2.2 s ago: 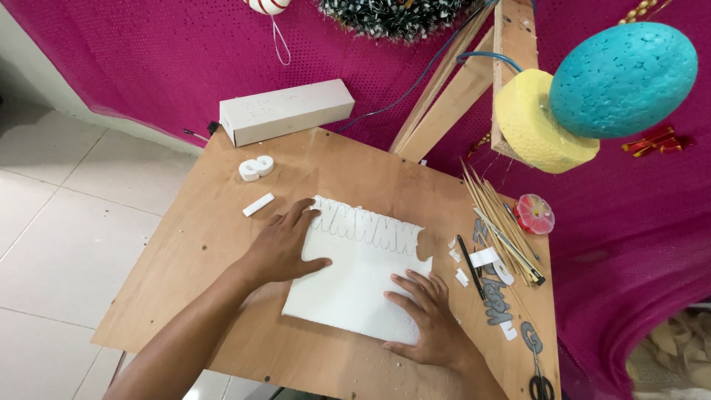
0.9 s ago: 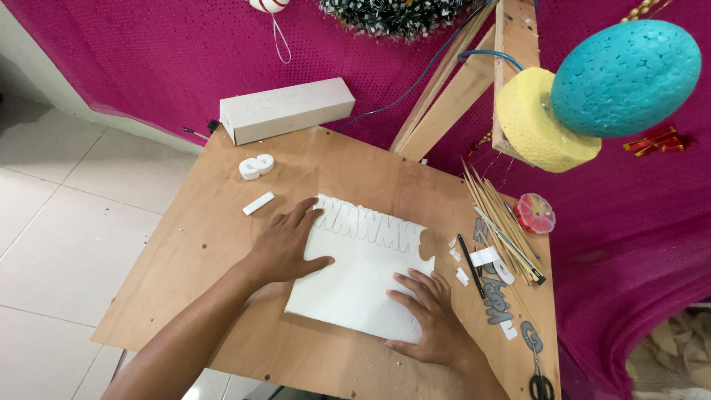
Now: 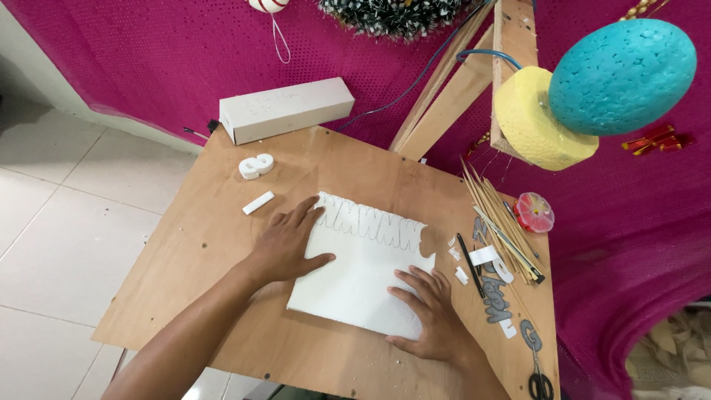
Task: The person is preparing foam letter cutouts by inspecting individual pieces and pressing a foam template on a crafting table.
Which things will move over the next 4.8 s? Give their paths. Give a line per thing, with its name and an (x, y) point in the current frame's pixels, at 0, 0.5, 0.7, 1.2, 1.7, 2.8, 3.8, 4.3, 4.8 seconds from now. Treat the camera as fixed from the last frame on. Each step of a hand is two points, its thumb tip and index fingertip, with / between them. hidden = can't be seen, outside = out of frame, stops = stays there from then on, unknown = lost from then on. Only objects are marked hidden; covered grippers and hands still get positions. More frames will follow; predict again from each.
white foam sheet with traced letters: (362, 264) (362, 264) (363, 264) (364, 262) (368, 261) (368, 258) (368, 255) stops
left hand: (332, 257)/(321, 208) (333, 255)/(321, 208) (334, 254)/(321, 207) (346, 288)/(349, 239) (343, 332)/(357, 287) (341, 318)/(359, 282) (341, 312)/(358, 279) stops
right hand: (385, 338)/(388, 292) (386, 336)/(389, 290) (386, 336)/(389, 290) (386, 334)/(390, 288) (387, 332)/(390, 287) (386, 327)/(390, 283) (386, 323)/(390, 281) stops

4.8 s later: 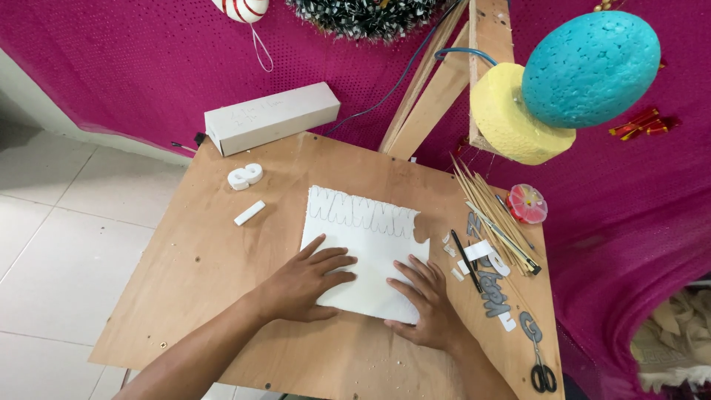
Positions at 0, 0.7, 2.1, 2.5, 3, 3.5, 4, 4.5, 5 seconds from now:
left hand: (338, 314)/(353, 279) (338, 311)/(353, 277) (338, 306)/(353, 273) (339, 305)/(353, 271) (340, 304)/(353, 269) stops
right hand: (384, 320)/(387, 282) (383, 319)/(388, 281) (384, 313)/(390, 278) (385, 311)/(390, 278) (385, 308)/(392, 278) (386, 307)/(393, 276) (390, 309)/(396, 277) (392, 306)/(397, 278) (392, 304)/(397, 277)

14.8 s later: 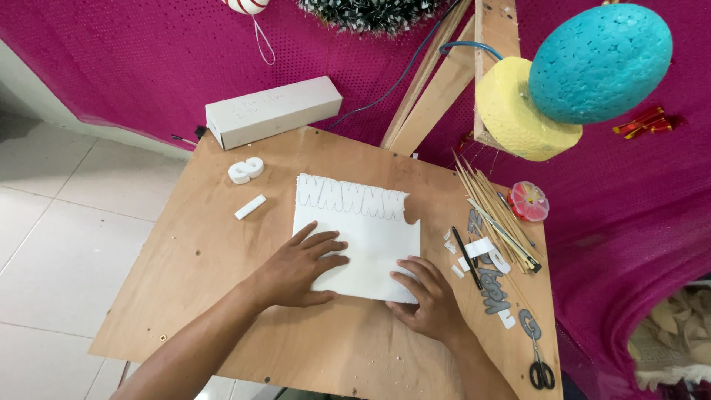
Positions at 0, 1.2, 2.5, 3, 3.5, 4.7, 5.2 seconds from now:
left hand: (334, 295)/(346, 260) (333, 291)/(345, 257) (331, 293)/(343, 257) (329, 294)/(342, 257) (333, 297)/(342, 257) (378, 223)/(380, 193) (378, 223)/(379, 195)

